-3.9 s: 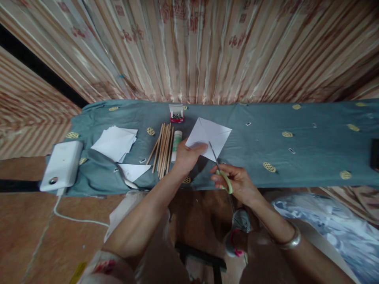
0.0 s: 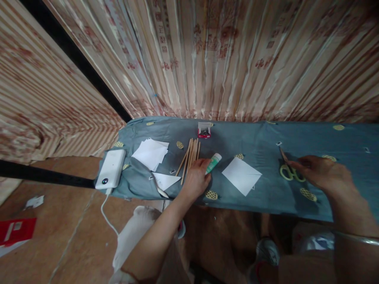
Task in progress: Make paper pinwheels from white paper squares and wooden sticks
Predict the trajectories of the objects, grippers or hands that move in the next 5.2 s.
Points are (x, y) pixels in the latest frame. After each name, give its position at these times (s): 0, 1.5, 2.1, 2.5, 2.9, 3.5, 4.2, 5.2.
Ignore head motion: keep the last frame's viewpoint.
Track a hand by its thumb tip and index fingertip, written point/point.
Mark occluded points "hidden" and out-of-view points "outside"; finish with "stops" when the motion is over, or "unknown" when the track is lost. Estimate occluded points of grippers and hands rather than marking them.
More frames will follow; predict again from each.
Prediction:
green and white glue stick: (212, 164) (256, 156) (281, 159) (266, 160) (259, 166) (254, 168) (256, 168) (255, 164)
left hand: (207, 174)/(212, 161) (214, 165)/(216, 156) (222, 170)/(230, 158) (245, 199)/(246, 182) stops
right hand: (286, 164)/(296, 165) (267, 140)/(252, 148) (275, 156)/(276, 162) (254, 163)/(257, 164) (246, 171)/(250, 168) stops

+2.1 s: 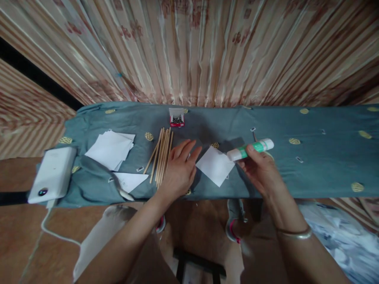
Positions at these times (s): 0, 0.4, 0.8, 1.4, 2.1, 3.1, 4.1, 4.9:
green and white glue stick: (251, 149) (238, 150) (231, 157) (227, 159) (228, 159) (228, 155) (227, 158) (230, 157)
left hand: (194, 164)/(202, 150) (219, 191)/(219, 174) stops
right hand: (246, 145)/(247, 151) (225, 154)/(229, 155) (219, 163)/(224, 159) (216, 166)/(223, 162) (217, 166)/(224, 163) (217, 163)/(225, 162) (215, 166)/(222, 163) (219, 165)/(226, 164)

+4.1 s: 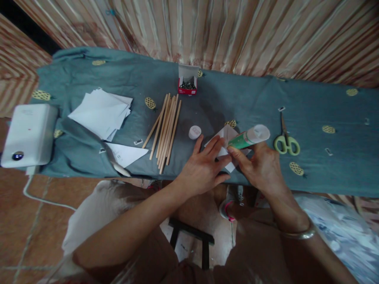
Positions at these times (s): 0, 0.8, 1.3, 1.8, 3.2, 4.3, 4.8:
green and white glue stick: (247, 139) (251, 138) (247, 139) (248, 135) (282, 132) (259, 136) (249, 138)
white glue cap: (195, 132) (195, 132) (195, 132) (195, 132) hidden (216, 136) (217, 140)
left hand: (228, 177)/(229, 157) (228, 177)/(232, 157) (228, 177)/(231, 158) (227, 177)/(231, 158) (198, 136)/(205, 128) (223, 147)/(217, 132) (224, 150)/(218, 136)
right hand: (230, 147)/(237, 145) (234, 147)/(241, 146) (231, 147)/(238, 145) (231, 143)/(239, 143) (290, 125)/(273, 132) (258, 136)/(256, 134) (250, 139)/(246, 136)

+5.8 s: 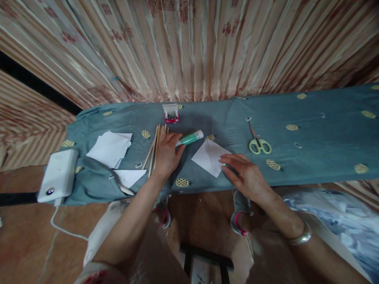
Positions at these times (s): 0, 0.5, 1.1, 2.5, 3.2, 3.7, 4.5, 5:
white paper square for pinwheel: (211, 157) (212, 156) (214, 167) (216, 166) (215, 165) (214, 165) (216, 168) (214, 169)
left hand: (184, 145)/(183, 135) (208, 172)/(209, 168) (211, 183)/(212, 182) (211, 181)/(218, 178) (213, 181)/(218, 178) (212, 181)/(217, 178) (207, 178)/(212, 174) (206, 176)/(211, 172)
right hand: (224, 167)/(218, 164) (223, 174)/(217, 166) (219, 181)/(217, 180) (220, 177)/(218, 179) (222, 176)/(215, 172) (222, 178)/(212, 173) (231, 169)/(224, 158) (230, 171)/(222, 166)

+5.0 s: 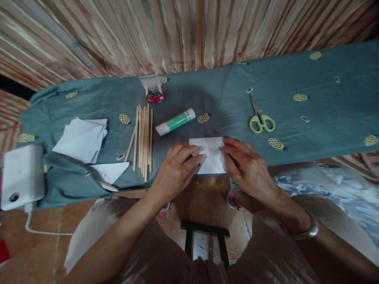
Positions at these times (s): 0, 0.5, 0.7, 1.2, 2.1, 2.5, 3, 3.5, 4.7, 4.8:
left hand: (199, 164)/(204, 159) (207, 173)/(208, 170) (205, 173)/(206, 171) (205, 175)/(205, 174) (206, 178)/(209, 173) stops
right hand: (226, 156)/(218, 150) (227, 159)/(216, 154) (226, 166)/(217, 161) (218, 167)/(216, 169) (210, 162)/(211, 162) (210, 161)/(211, 163) (210, 161)/(211, 163) (210, 162)/(209, 159) (218, 168)/(204, 161) (221, 164)/(205, 158)

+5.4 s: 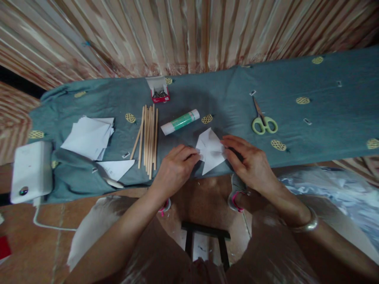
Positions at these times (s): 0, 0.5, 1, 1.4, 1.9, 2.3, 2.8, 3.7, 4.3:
left hand: (197, 160)/(201, 157) (206, 166)/(208, 159) (209, 169)/(208, 168) (205, 171)/(204, 171) (206, 174)/(207, 174) (207, 175)/(211, 170) stops
right hand: (227, 152)/(218, 144) (227, 154)/(217, 151) (227, 155)/(218, 152) (230, 161)/(221, 157) (221, 167)/(219, 168) (216, 162)/(215, 164) (215, 161)/(215, 164) (215, 160)/(214, 161) (217, 163)/(209, 161)

